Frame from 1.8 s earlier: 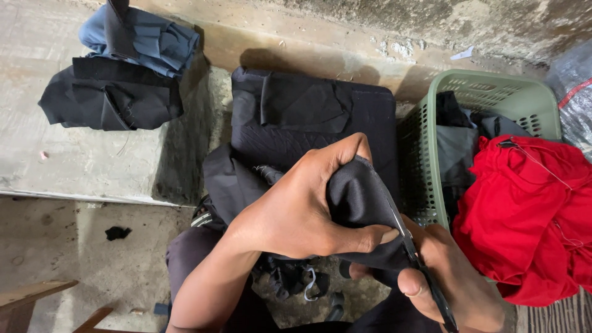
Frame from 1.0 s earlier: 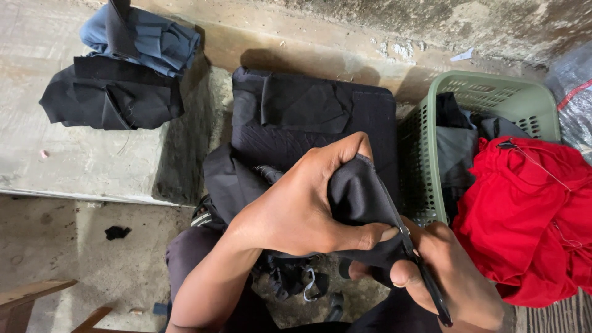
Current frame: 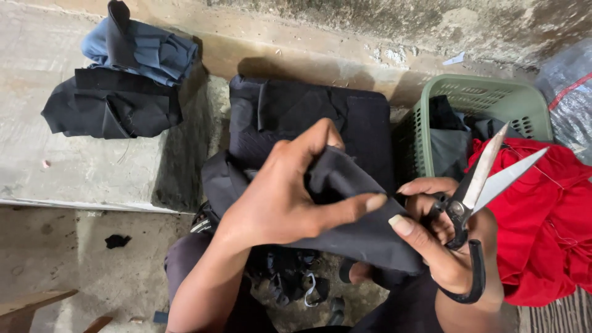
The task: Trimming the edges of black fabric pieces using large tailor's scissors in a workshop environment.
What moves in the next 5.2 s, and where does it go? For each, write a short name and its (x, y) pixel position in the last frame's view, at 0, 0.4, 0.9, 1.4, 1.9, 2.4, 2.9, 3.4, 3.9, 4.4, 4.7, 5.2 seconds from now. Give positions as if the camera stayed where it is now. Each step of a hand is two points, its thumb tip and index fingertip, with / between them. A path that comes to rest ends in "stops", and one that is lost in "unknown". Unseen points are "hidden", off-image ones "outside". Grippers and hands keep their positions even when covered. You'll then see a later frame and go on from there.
black-handled tailor's scissors: (458, 210) (500, 201) (575, 191) (566, 182) (528, 200) (529, 181) (508, 208) (457, 250) (400, 262) stops
black fabric piece: (356, 227) (346, 214) (363, 216) (350, 195) (348, 210) (372, 212) (362, 224) (349, 260) (338, 279) stops
left hand: (376, 205)/(331, 177) (310, 199)/(288, 197) (293, 220)/(290, 201) (267, 118)/(246, 132) (310, 144)/(301, 136) (388, 184)/(344, 169) (382, 195)/(326, 174) (371, 226)/(310, 196) (372, 244)/(317, 213) (372, 237)/(321, 207) (372, 239)/(321, 206) (375, 238)/(321, 202)
right hand: (399, 220)/(406, 192) (438, 215)/(441, 184) (502, 212)/(506, 182) (495, 201)/(500, 171) (462, 216)/(468, 188) (466, 198)/(470, 168) (443, 220)/(450, 192) (423, 263)/(394, 224) (404, 305)/(345, 226) (404, 307)/(354, 246) (404, 304)/(361, 253) (407, 305)/(366, 255)

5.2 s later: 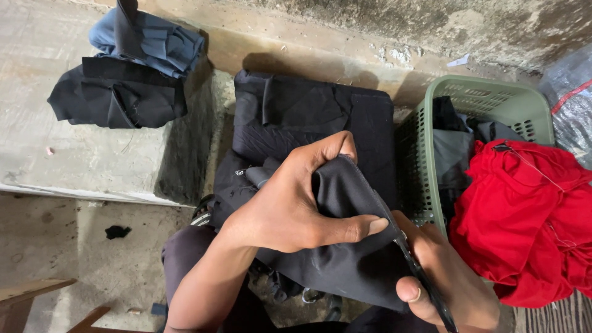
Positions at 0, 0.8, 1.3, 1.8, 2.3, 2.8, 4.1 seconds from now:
right hand: (413, 289)/(369, 246) (409, 281)/(370, 247) (402, 276)/(371, 250) (399, 270)/(365, 245) (397, 268)/(365, 239) (394, 270)/(366, 228) (401, 274)/(353, 243)

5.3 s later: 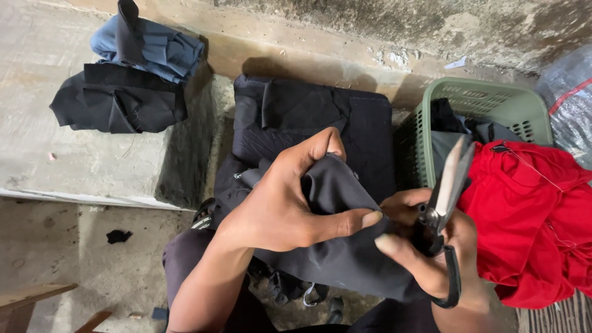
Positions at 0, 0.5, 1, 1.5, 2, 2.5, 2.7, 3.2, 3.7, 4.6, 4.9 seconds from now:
black-handled tailor's scissors: (432, 220) (484, 212) (520, 205) (527, 190) (527, 181) (524, 182) (526, 182) (522, 179) (488, 250) (407, 257) (404, 257)
black fabric piece: (344, 248) (344, 221) (333, 203) (338, 196) (336, 193) (360, 203) (361, 206) (354, 193) (354, 225) (349, 264) (347, 263)
left hand: (373, 213)/(324, 187) (333, 199)/(298, 184) (270, 148)/(241, 158) (247, 169)/(244, 156) (242, 170)/(250, 132) (376, 168)/(342, 166) (384, 170)/(338, 162) (364, 155)/(317, 155) (371, 197)/(313, 181) (376, 228)/(322, 203) (374, 227)/(320, 202)
right hand: (386, 241)/(391, 205) (422, 217)/(432, 212) (447, 211)/(454, 205) (458, 190)/(463, 184) (460, 182)/(465, 178) (458, 181)/(464, 177) (460, 181)/(465, 177) (457, 180)/(462, 176) (434, 246)/(440, 222) (406, 295)/(359, 216) (407, 292)/(343, 217)

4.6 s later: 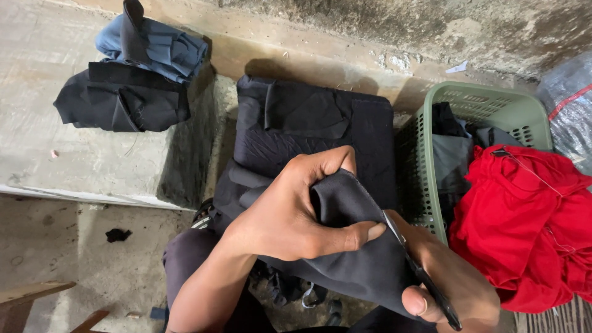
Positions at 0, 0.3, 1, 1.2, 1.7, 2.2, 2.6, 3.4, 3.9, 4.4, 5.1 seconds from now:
right hand: (411, 294)/(362, 217) (414, 291)/(347, 217) (417, 289)/(348, 222) (407, 285)/(352, 228) (418, 292)/(364, 243) (416, 292)/(371, 245) (413, 289)/(367, 230) (400, 280)/(374, 236) (390, 275)/(376, 238) (399, 302)/(363, 243) (405, 286)/(366, 252)

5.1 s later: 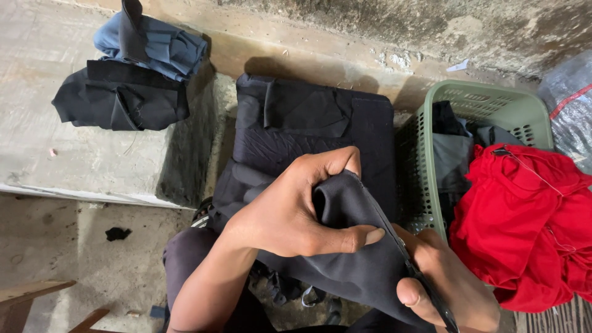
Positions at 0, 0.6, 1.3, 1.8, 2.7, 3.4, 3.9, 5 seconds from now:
black-handled tailor's scissors: (408, 259) (407, 254) (446, 227) (468, 229) (466, 254) (404, 242) (403, 241) (461, 213)
black fabric piece: (356, 265) (355, 262) (346, 240) (338, 226) (340, 233) (337, 246) (336, 245) (341, 238)
left hand: (382, 233)/(331, 202) (379, 229)/(333, 199) (370, 210)/(325, 187) (328, 194)/(297, 189) (366, 203)/(299, 169) (362, 209)/(302, 173) (359, 212)/(300, 174) (373, 208)/(318, 180)
right hand: (405, 288)/(365, 253) (388, 295)/(364, 253) (395, 228)/(402, 232) (417, 226)/(434, 195) (422, 254)/(420, 238) (420, 292)/(356, 236) (398, 301)/(375, 248) (384, 222)/(411, 190)

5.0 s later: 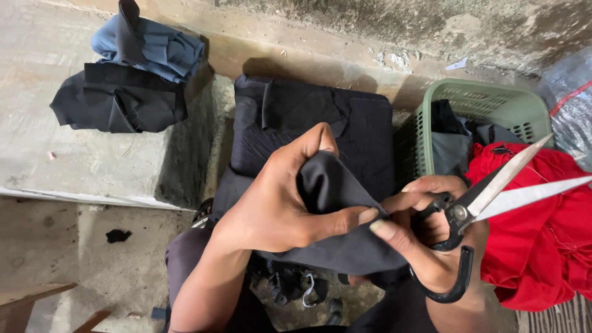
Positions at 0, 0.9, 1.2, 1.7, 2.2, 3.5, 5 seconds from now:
black-handled tailor's scissors: (459, 214) (405, 225) (404, 229) stops
left hand: (368, 210)/(312, 183) (365, 205)/(308, 177) (364, 206)/(306, 176) (365, 201)/(311, 174) stops
right hand: (381, 223)/(409, 191) (430, 281)/(358, 230) (431, 287)/(369, 240) (422, 289)/(374, 232) (423, 282)/(375, 236) (415, 270)/(396, 248) (395, 264)/(376, 216)

